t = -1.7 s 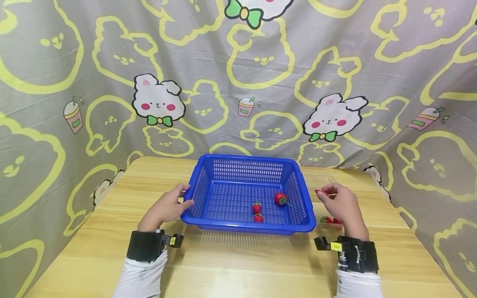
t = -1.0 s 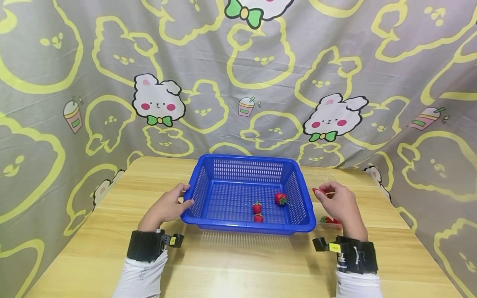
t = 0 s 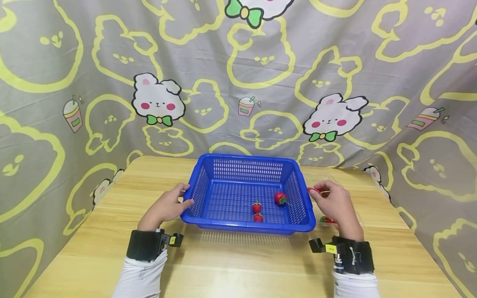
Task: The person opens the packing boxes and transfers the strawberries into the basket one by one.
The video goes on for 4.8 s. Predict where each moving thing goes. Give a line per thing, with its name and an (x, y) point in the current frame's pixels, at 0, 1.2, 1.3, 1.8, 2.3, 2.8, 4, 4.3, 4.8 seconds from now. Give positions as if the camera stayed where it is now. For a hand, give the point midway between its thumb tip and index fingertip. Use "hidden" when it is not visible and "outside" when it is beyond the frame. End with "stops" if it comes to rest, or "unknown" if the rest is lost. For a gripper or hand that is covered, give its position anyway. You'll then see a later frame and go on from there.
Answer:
red strawberry with green leaves: (314, 191) (299, 192) (298, 193) (293, 195) (261, 199) stops
right hand: (315, 190) (299, 193) (297, 194) (292, 196) (297, 193) (314, 190) (322, 214) (322, 217) (322, 219)

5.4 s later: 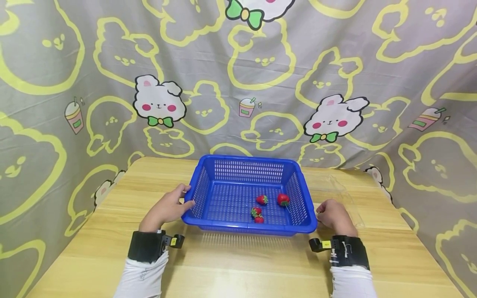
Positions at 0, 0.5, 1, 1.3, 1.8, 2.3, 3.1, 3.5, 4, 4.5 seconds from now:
red strawberry with green leaves: hidden hidden (322, 210) (322, 208) (320, 207) (322, 206) (323, 203) (323, 202) stops
right hand: (321, 217) (319, 215) (320, 213) (320, 211) (319, 209) (320, 208) (320, 205) stops

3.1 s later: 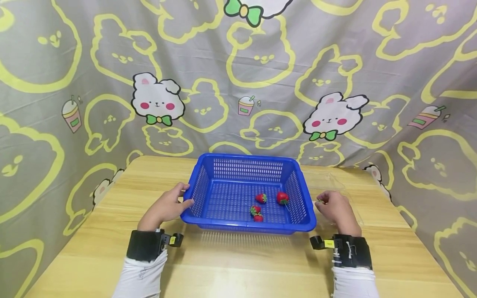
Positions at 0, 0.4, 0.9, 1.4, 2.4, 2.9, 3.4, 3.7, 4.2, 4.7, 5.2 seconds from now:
red strawberry with green leaves: (322, 202) (322, 201) (323, 200) (324, 198) (325, 197) (325, 197) (326, 196) (325, 195) (324, 194) (323, 194) (319, 193)
right hand: (319, 203) (319, 203) (318, 202) (319, 200) (320, 197) (320, 196) (321, 195) (320, 194) (319, 192) (317, 191) (313, 191)

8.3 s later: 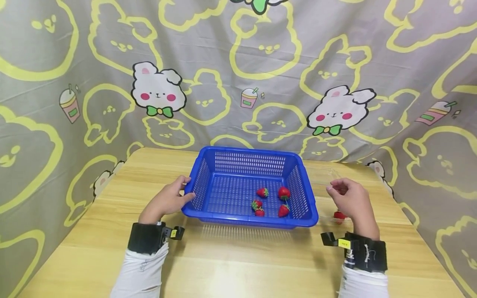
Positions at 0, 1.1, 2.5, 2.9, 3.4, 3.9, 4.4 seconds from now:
red strawberry with green leaves: (338, 219) hidden hidden (328, 216) (328, 214) stops
right hand: (332, 187) (336, 208) (330, 215) (329, 213) (330, 212) stops

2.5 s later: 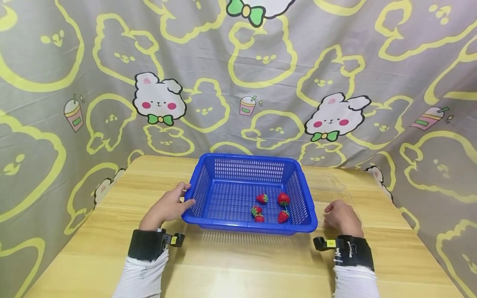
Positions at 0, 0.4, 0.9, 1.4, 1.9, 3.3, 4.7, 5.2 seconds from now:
red strawberry with green leaves: hidden (327, 220) (327, 218) (328, 217) (328, 215) (327, 212) (328, 206) (328, 206)
right hand: (329, 219) (329, 218) (330, 216) (331, 214) (330, 213) (329, 208) (330, 202) (330, 200)

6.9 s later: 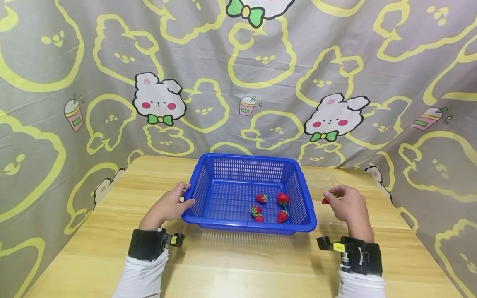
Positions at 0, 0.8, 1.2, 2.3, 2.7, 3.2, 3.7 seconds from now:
red strawberry with green leaves: (326, 200) (323, 199) (320, 198) (312, 198) (308, 199) (301, 200) (294, 202)
right hand: (329, 194) (327, 192) (323, 191) (315, 191) (311, 191) (303, 192) (297, 194)

